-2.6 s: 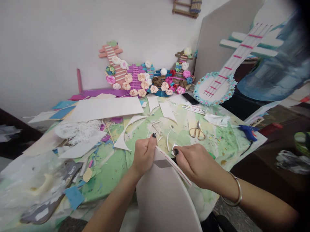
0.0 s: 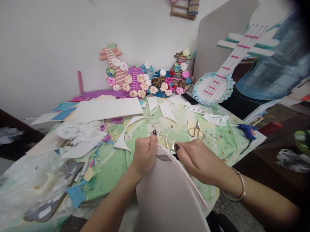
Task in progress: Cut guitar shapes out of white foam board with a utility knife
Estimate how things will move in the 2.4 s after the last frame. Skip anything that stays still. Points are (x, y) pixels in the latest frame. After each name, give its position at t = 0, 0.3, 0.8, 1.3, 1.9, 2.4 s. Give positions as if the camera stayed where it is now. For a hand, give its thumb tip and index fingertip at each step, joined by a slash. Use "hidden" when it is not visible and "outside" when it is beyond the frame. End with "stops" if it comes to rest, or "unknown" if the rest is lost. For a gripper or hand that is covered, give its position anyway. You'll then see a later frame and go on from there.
curved white foam board piece: (167, 195) (168, 195) (168, 195) (168, 198) (172, 202) (173, 201)
right hand: (175, 149)/(186, 161) (174, 150)/(186, 161) (178, 148)/(188, 160) (178, 151)/(190, 163) stops

